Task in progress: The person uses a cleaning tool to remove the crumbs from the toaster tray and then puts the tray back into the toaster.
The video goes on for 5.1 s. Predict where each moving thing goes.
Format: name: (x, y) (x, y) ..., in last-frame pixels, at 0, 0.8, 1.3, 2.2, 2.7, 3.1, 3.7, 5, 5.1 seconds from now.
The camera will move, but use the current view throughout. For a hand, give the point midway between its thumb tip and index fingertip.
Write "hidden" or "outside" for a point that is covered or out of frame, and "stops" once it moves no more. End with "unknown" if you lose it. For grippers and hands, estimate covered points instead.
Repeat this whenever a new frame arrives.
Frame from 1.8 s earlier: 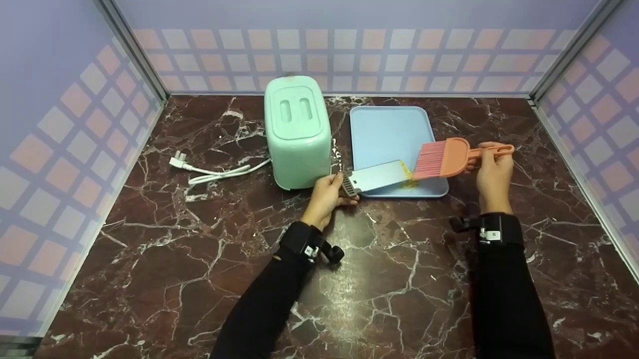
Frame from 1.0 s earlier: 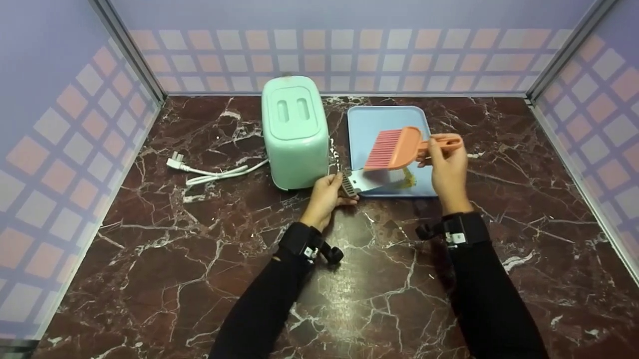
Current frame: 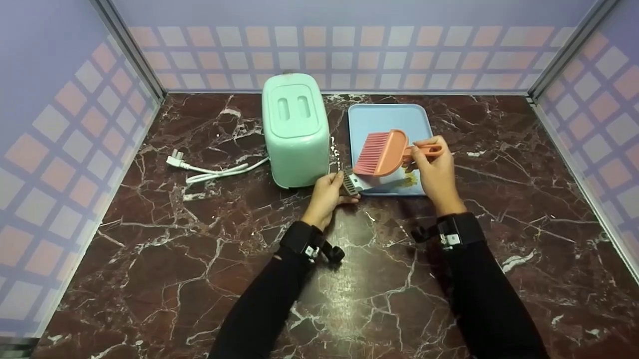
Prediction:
orange hand brush with pink bristles: (394, 152) (394, 160) (409, 161) (425, 159) (434, 158) (439, 157) (448, 153) (439, 140) (439, 140)
metal toaster crumb tray: (374, 179) (356, 179) (364, 177) (371, 175) stops
right hand: (410, 142) (413, 146) (428, 143) (447, 142) (456, 142) (463, 141) (470, 138) (459, 132) (457, 132)

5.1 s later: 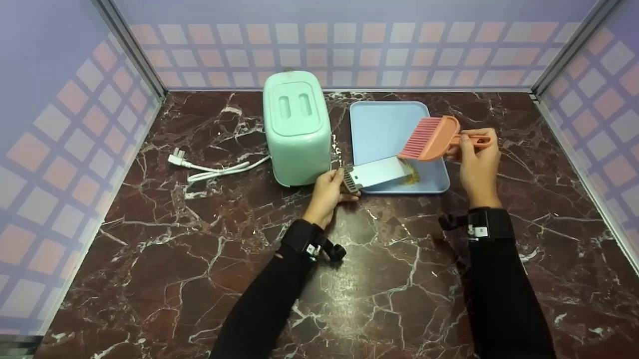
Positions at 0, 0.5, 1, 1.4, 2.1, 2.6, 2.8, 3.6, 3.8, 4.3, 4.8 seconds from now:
orange hand brush with pink bristles: (441, 138) (443, 140) (444, 145) (448, 146) (454, 146) (441, 137) (411, 142) (393, 156) (397, 157) (414, 155) (427, 155)
metal toaster crumb tray: (377, 173) (377, 172) (376, 172) (375, 171) (374, 171) (375, 171) (376, 173) (354, 177) (356, 176) (366, 173) (373, 172)
right hand: (460, 129) (463, 130) (465, 132) (469, 134) (477, 134) (464, 129) (435, 131) (412, 141) (417, 141) (433, 139) (447, 138)

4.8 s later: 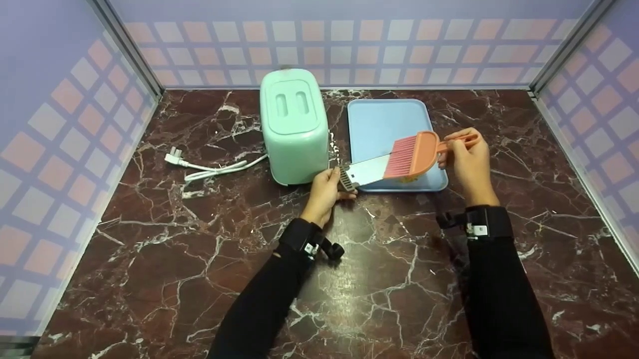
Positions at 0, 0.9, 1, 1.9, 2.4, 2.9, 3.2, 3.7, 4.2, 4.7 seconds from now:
orange hand brush with pink bristles: (424, 153) (439, 151) (440, 150) (451, 143) (453, 134) (399, 145) (389, 151) (393, 157) (406, 158) (427, 154)
metal toaster crumb tray: (370, 171) (371, 170) (371, 169) (374, 170) (374, 169) (375, 172) (371, 177) (352, 177) (360, 174) (372, 171)
right hand: (445, 136) (462, 133) (463, 132) (471, 129) (476, 124) (420, 135) (409, 139) (413, 140) (425, 138) (447, 134)

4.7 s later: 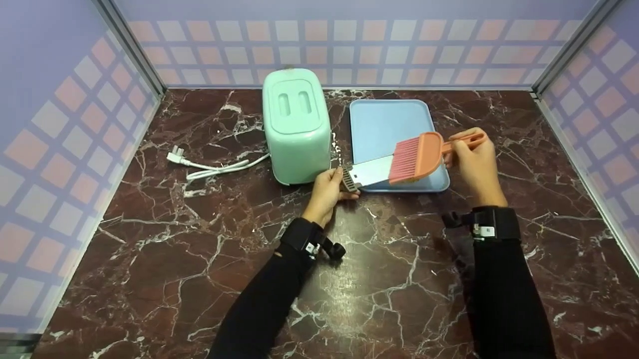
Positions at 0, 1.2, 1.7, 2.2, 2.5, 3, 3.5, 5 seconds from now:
orange hand brush with pink bristles: (429, 155) (449, 150) (460, 146) (445, 133) (437, 134) (439, 134) (442, 139) (431, 134)
right hand: (450, 135) (471, 133) (485, 131) (468, 124) (454, 125) (455, 124) (459, 128) (447, 126)

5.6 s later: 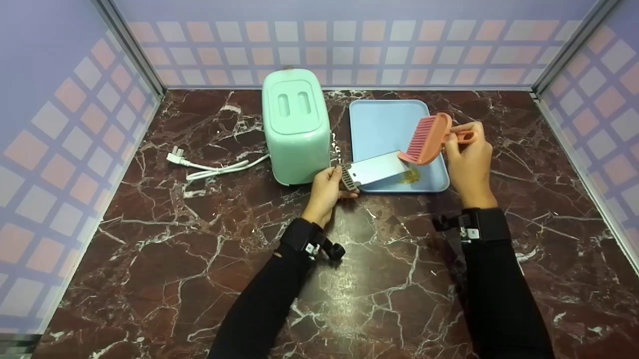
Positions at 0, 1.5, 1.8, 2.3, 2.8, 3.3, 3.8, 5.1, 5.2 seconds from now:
orange hand brush with pink bristles: (434, 138) (434, 142) (439, 143) (444, 141) (458, 132) (491, 115) (495, 130) (490, 155) (489, 156)
right hand: (450, 128) (451, 128) (452, 128) (458, 127) (477, 120) (514, 107) (509, 124) (498, 165) (497, 167)

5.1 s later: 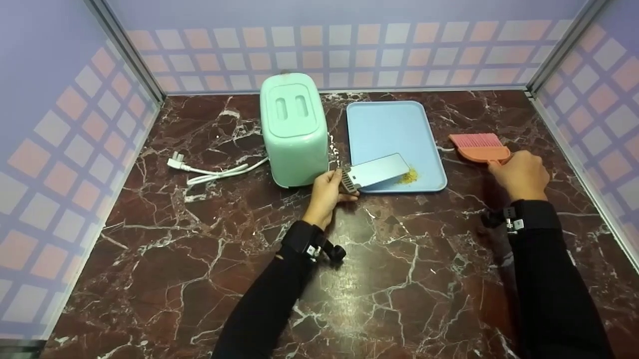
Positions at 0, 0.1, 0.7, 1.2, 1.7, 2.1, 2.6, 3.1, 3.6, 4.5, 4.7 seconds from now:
metal toaster crumb tray: (375, 171) (375, 170) (376, 171) (377, 171) (374, 164) (373, 155) (375, 157) (374, 160) (377, 159) (376, 164) (376, 164)
left hand: (342, 169) (342, 170) (342, 169) (344, 170) (348, 170) (351, 168) (356, 172) (352, 175) (294, 191) (264, 97) (269, 99)
right hand: (494, 164) (493, 165) (489, 171) (489, 169) (432, 162) (383, 176) (373, 175) (376, 176) (380, 178) stops

